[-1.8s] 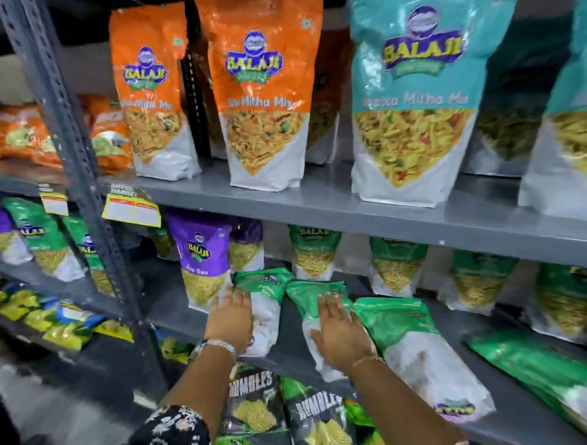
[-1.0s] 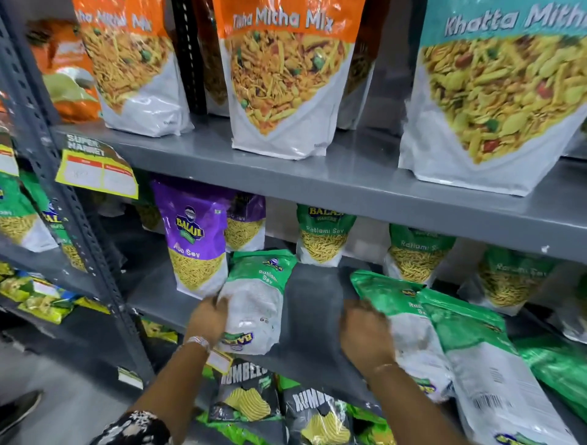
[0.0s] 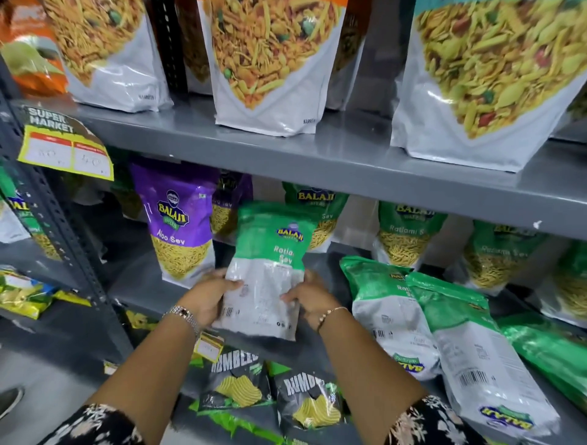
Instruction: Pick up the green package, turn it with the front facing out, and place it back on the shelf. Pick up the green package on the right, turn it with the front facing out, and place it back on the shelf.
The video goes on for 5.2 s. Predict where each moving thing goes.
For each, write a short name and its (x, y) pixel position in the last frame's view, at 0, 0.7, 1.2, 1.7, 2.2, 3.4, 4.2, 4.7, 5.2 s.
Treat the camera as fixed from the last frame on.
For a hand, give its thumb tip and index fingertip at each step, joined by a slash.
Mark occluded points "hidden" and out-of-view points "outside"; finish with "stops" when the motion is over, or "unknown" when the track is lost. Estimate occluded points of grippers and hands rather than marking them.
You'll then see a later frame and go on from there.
green Balaji Ratlami Sev pouch: (266, 272) (266, 253) (268, 249) (261, 255) (267, 254) stops
green Balaji Ratlami Sev pouch: (389, 315) (389, 315) (389, 315) (389, 315) (389, 315) (389, 315) (393, 323) (388, 283) (392, 289)
green Balaji Ratlami Sev pouch: (477, 353) (477, 353) (477, 353) (477, 353) (477, 353) (489, 356) (519, 363) stops
left hand: (243, 287)/(248, 280) (233, 284)/(239, 259) (228, 287)/(235, 261) (235, 310)/(244, 268) (228, 301)/(235, 270) (297, 338)/(301, 328) (347, 340)/(358, 326) (336, 317)/(351, 299) (340, 316)/(344, 307)
right hand: (284, 301)/(287, 277) (300, 274)/(299, 266) (297, 268)/(305, 275) (271, 301)/(278, 277) (242, 316)/(278, 294) (404, 307)/(420, 306) (412, 337)/(412, 345) (405, 321)/(409, 303) (415, 346)/(417, 319)

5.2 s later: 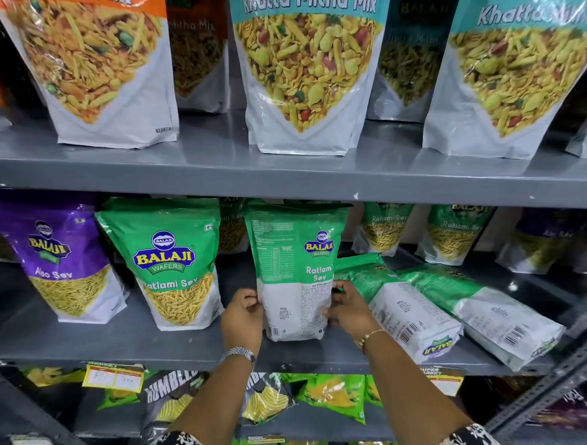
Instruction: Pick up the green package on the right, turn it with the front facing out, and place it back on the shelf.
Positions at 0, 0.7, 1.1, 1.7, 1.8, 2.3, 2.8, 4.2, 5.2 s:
green Balaji Ratlami Sev pouch: (294, 272) (293, 268) (292, 266) (296, 268) (294, 268) (288, 261) stops
green Balaji Ratlami Sev pouch: (399, 309) (399, 309) (399, 309) (399, 309) (399, 309) (399, 309) (387, 305) (404, 274) (396, 270)
left hand: (257, 308)/(260, 299) (262, 317)/(263, 311) (252, 327)/(264, 307) (245, 316)/(250, 282) (249, 315)/(253, 280) (255, 315)/(254, 281) (275, 334)/(275, 324) (365, 307)/(364, 281) (355, 317)/(360, 292)
right hand: (325, 316)/(326, 292) (312, 320)/(326, 293) (263, 328)/(317, 290) (311, 326)/(309, 292) (314, 322)/(313, 292) (314, 307)/(312, 291) (416, 287)/(418, 276) (422, 309)/(430, 292) (378, 321)/(408, 281)

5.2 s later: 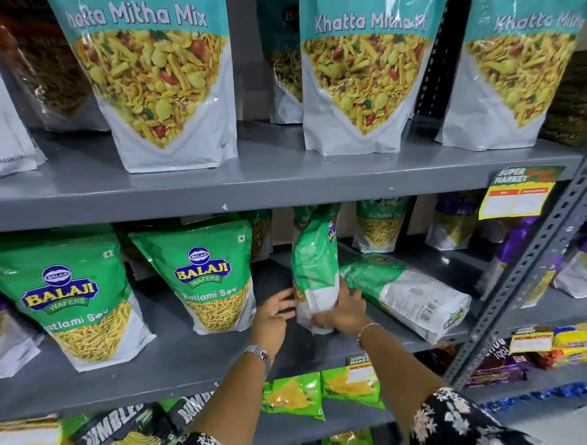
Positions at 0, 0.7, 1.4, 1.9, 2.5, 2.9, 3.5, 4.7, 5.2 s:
green Balaji Ratlami Sev pouch: (408, 294) (408, 294) (408, 294) (408, 294) (401, 289) (401, 293) (403, 300) (398, 257) (403, 253)
left hand: (284, 320)/(290, 294) (281, 317)/(277, 288) (301, 308)/(292, 286) (294, 305)/(293, 281) (318, 326)/(317, 328) (372, 334)/(364, 327) (403, 303)/(404, 305) (368, 285)/(372, 287) (380, 292)/(383, 294)
right hand: (308, 319)/(338, 275) (346, 316)/(344, 291) (339, 316)/(344, 284) (340, 308)/(342, 290) (396, 330)/(407, 281) (431, 325)/(428, 292) (435, 279)/(433, 284) (421, 311)/(430, 296) (395, 313)/(419, 301)

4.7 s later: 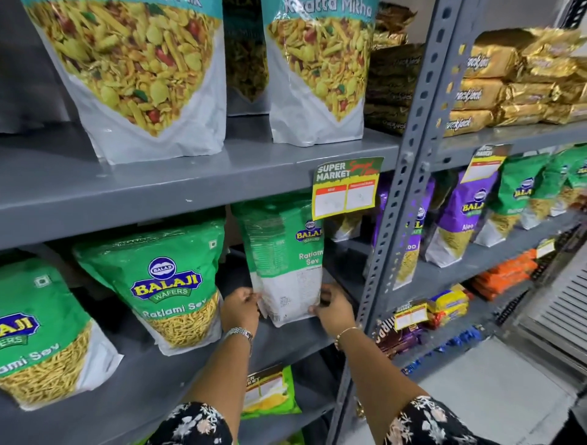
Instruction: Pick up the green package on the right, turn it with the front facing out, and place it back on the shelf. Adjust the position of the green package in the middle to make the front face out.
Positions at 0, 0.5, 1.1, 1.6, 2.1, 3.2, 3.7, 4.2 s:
green Balaji Ratlami Sev pouch: (285, 259) (283, 256) (294, 259) (293, 251) (295, 258) (301, 254) stops
left hand: (256, 295)/(259, 296) (263, 303)/(265, 305) (248, 313)/(248, 287) (266, 289)/(262, 273) (262, 288)/(263, 284) (271, 282)/(273, 280) (204, 369)/(199, 355) (167, 353)/(157, 317)
right hand: (309, 312)/(319, 294) (278, 323)/(303, 303) (296, 315)/(308, 289) (316, 291)/(316, 275) (316, 295)/(312, 279) (328, 282)/(320, 280) (311, 322)/(312, 314) (204, 338)/(221, 305)

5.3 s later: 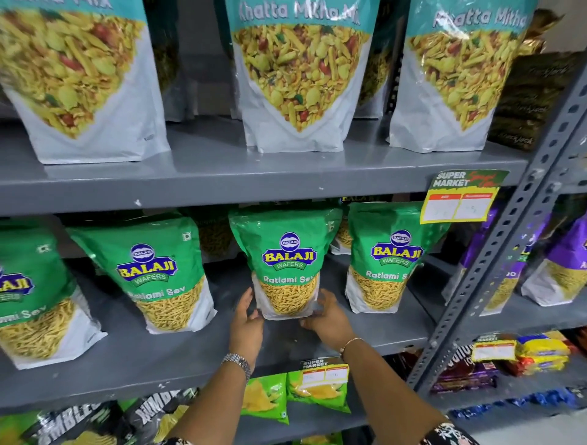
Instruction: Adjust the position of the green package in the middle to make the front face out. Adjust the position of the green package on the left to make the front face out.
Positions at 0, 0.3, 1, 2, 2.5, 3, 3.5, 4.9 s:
green Balaji Ratlami Sev pouch: (29, 294) (29, 294) (29, 294) (29, 294) (29, 294) (29, 294) (46, 289) (67, 279)
green Balaji Ratlami Sev pouch: (153, 273) (153, 273) (164, 272) (185, 268) stops
left hand: (261, 317)/(254, 287) (177, 354)/(174, 332) (149, 328)/(149, 288) (168, 320)/(171, 283) (164, 321)/(158, 283) outside (16, 360)/(9, 322) (45, 342)/(30, 310)
right hand: (301, 324)/(316, 297) (284, 338)/(274, 331) (193, 337)/(212, 297) (209, 334)/(227, 288) (215, 328)/(237, 285) (108, 360)/(116, 322) (63, 361)/(85, 301) (70, 359)/(92, 295)

